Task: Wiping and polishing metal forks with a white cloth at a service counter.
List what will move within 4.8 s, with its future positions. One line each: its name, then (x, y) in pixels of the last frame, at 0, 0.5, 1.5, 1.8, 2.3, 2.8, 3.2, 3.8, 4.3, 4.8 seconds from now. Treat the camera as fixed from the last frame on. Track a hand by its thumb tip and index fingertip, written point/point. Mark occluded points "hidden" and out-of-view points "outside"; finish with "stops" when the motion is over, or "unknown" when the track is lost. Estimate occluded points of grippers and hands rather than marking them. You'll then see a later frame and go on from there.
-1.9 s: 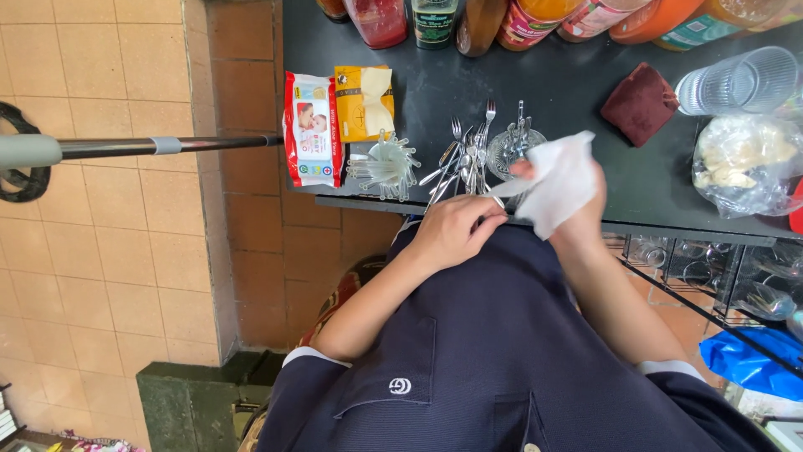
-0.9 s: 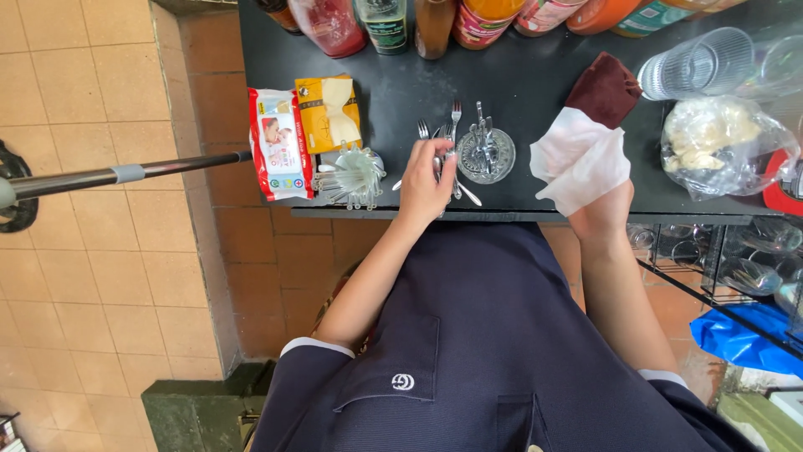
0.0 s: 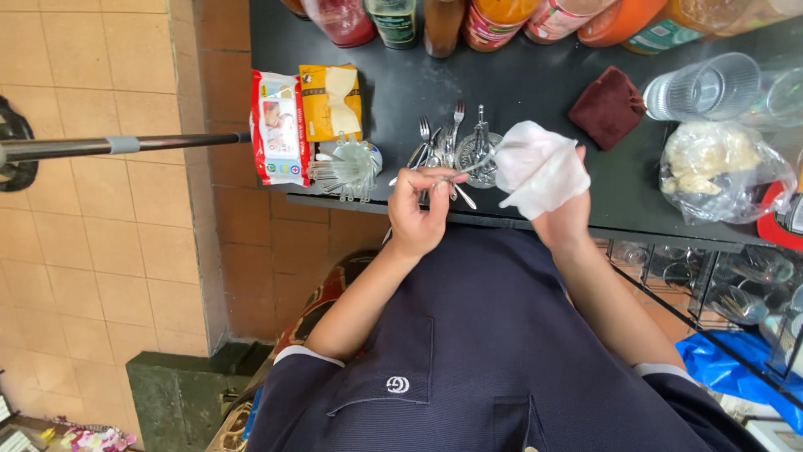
white wiping cloth: (541, 169) (461, 196) (458, 189) (463, 191) (472, 184) (481, 189) (488, 189) (528, 158) (451, 168) (457, 173)
metal fork: (470, 168) (464, 170) (439, 204) (445, 210) (449, 205) (452, 204) (452, 207) (444, 183) (440, 205) (444, 208)
left hand: (444, 182)/(431, 184) (439, 217)/(434, 216) (440, 221)/(435, 226) (444, 224)/(434, 230) (443, 223)/(429, 235) (438, 227)/(427, 241) (438, 228)/(426, 243) (430, 221)/(429, 241) (438, 218)/(438, 236) (437, 224)/(428, 237)
right hand: (584, 148)/(532, 131) (471, 174)/(444, 175) (445, 191)/(443, 176) (458, 174)/(446, 170) (463, 180)/(464, 150) (472, 185)/(472, 164) (486, 170)/(479, 164) (537, 153)/(541, 140) (487, 175)/(467, 151) (478, 170)/(471, 165)

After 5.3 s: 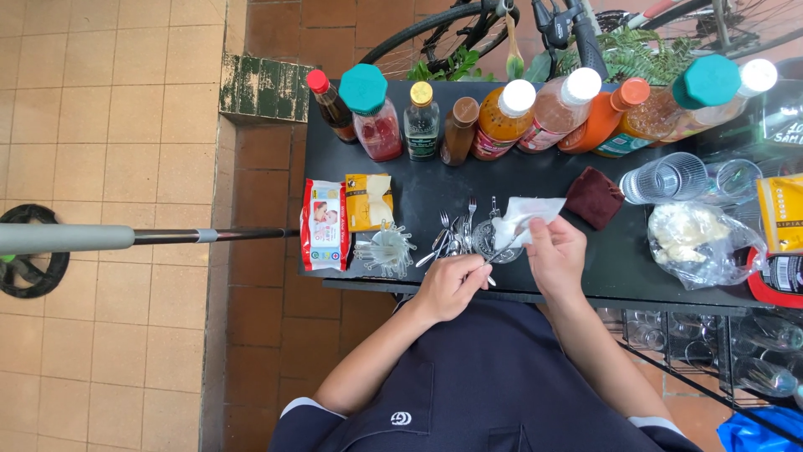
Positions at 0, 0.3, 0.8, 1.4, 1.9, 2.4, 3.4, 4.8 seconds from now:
white wiping cloth: (524, 220) (512, 225) (535, 205) (523, 212) (554, 202) (512, 228) (492, 234) (480, 235)
metal fork: (502, 249) (505, 246) (497, 225) (497, 247) (498, 229) (494, 254) (509, 231) (506, 230)
right hand: (536, 221)/(524, 213) (529, 221)/(512, 224) (550, 213)/(534, 200) (528, 216)/(523, 207) (565, 211)/(556, 199) (525, 220)/(509, 215) (511, 228)/(491, 225) (495, 238)/(476, 238)

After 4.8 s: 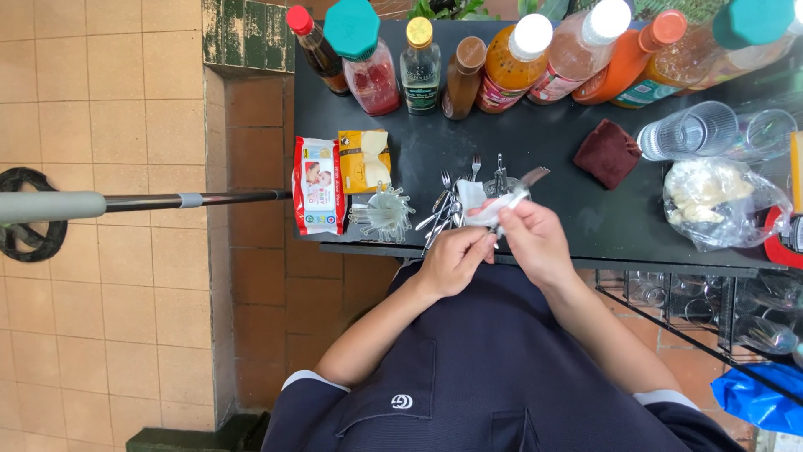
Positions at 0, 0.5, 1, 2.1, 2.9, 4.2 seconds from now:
white wiping cloth: (487, 205) (471, 205) (486, 214) (525, 187) (602, 155) (532, 171)
metal fork: (516, 201) (497, 196) (516, 200) (501, 224) (519, 207) (506, 197)
right hand: (503, 209)/(483, 208) (527, 208)/(478, 194) (514, 206)/(488, 213) (536, 188)/(533, 189) (618, 151)/(612, 129) (549, 179)/(533, 163)

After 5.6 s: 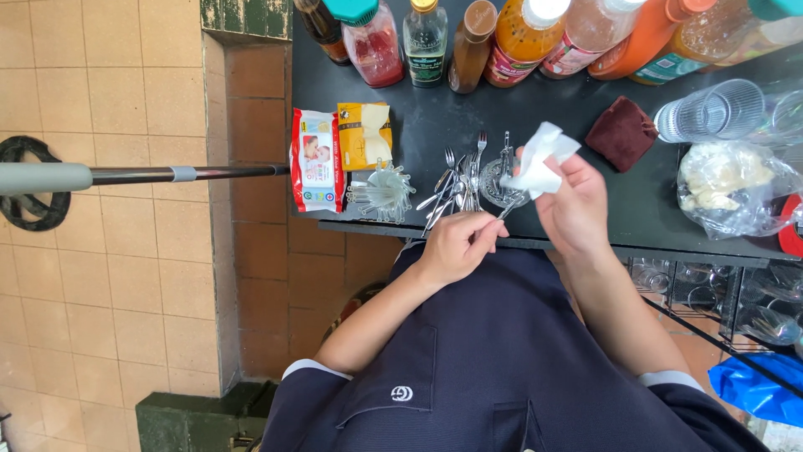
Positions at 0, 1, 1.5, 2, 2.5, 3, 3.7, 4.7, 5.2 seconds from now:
white wiping cloth: (541, 161) (481, 223) (515, 212) (583, 189) (600, 185) (586, 180) (498, 178) (537, 155) (528, 151)
metal fork: (509, 207) (479, 192) (496, 178) (496, 172) hidden hidden hidden hidden hidden
metal fork: hidden hidden hidden hidden hidden (491, 166) (499, 174) (510, 202) (501, 199)
left hand: (499, 223)/(500, 233) (462, 194)/(473, 188) (487, 166)/(500, 167) (492, 162)/(486, 150) (523, 145)/(514, 128) (503, 163)/(494, 163) (482, 213)/(486, 205) (498, 228)/(488, 231) (485, 225)/(475, 228)
right hand: (546, 161)/(533, 148) (495, 223)/(497, 204) (528, 214)/(529, 192) (605, 181)/(583, 175) (630, 177)/(601, 168) (615, 172)/(587, 164) (512, 172)/(494, 166) (525, 169)/(558, 118) (522, 153)/(511, 143)

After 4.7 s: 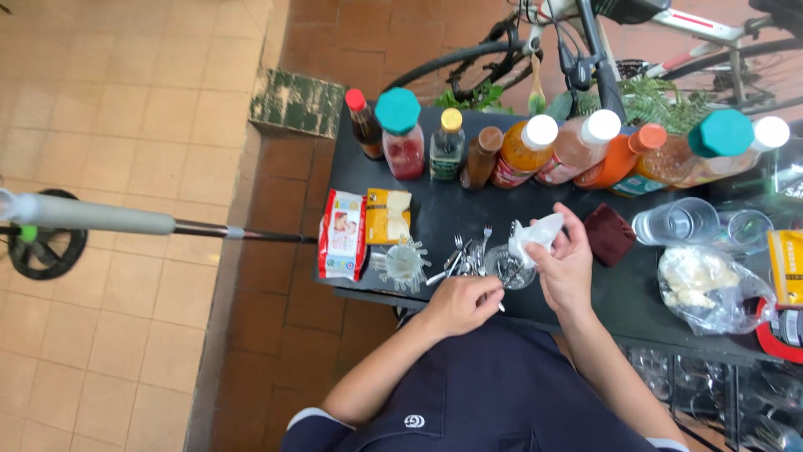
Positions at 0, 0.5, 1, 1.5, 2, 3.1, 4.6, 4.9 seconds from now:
white wiping cloth: (534, 237) (527, 234) (544, 233) (528, 237) (542, 232) (540, 227) (577, 250) (628, 237)
metal fork: (512, 272) (504, 270) (504, 264) (501, 263) (505, 263) (496, 247) (590, 241) (607, 266)
left hand: (501, 295)/(492, 297) (490, 291)/(480, 294) (484, 279)/(482, 290) (488, 279)/(483, 284) (491, 280)/(484, 286) (483, 271)/(481, 278) (571, 275)/(565, 278) (592, 285)/(583, 288)
right hand: (525, 247)/(552, 209) (522, 235)/(512, 227) (553, 233)/(529, 223) (522, 247)/(510, 225) (537, 233)/(525, 222) (547, 228)/(528, 210) (573, 252)/(541, 252) (632, 233)/(596, 234)

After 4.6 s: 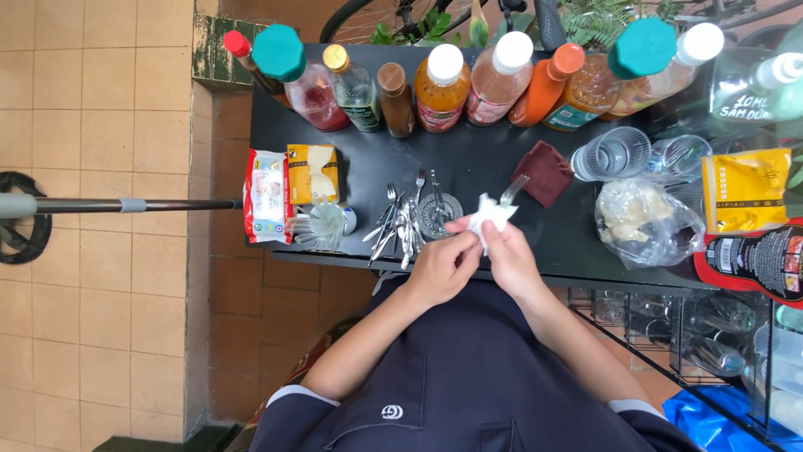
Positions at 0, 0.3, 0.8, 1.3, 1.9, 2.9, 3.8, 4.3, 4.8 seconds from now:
white wiping cloth: (491, 218) (545, 199) (575, 186) (526, 224) (521, 248) (504, 213) (545, 201) (543, 216) (504, 218)
metal fork: (498, 210) (515, 235) (511, 212) (517, 206) (518, 207) (538, 209) (525, 212) (550, 232) (535, 213)
left hand: (478, 247)/(474, 250) (499, 257)/(492, 260) (492, 249)/(492, 261) (499, 248)/(499, 258) (508, 252)/(513, 258) (518, 250)/(521, 251) (510, 245)/(512, 253) (521, 255)/(524, 258) (517, 254)/(518, 258)
right hand: (483, 223)/(457, 223) (548, 196)/(515, 198) (580, 192)/(561, 165) (531, 231)/(534, 198) (527, 241)/(520, 236) (566, 225)/(536, 234) (577, 209)/(544, 206) (600, 214)/(543, 195) (521, 236)/(509, 232)

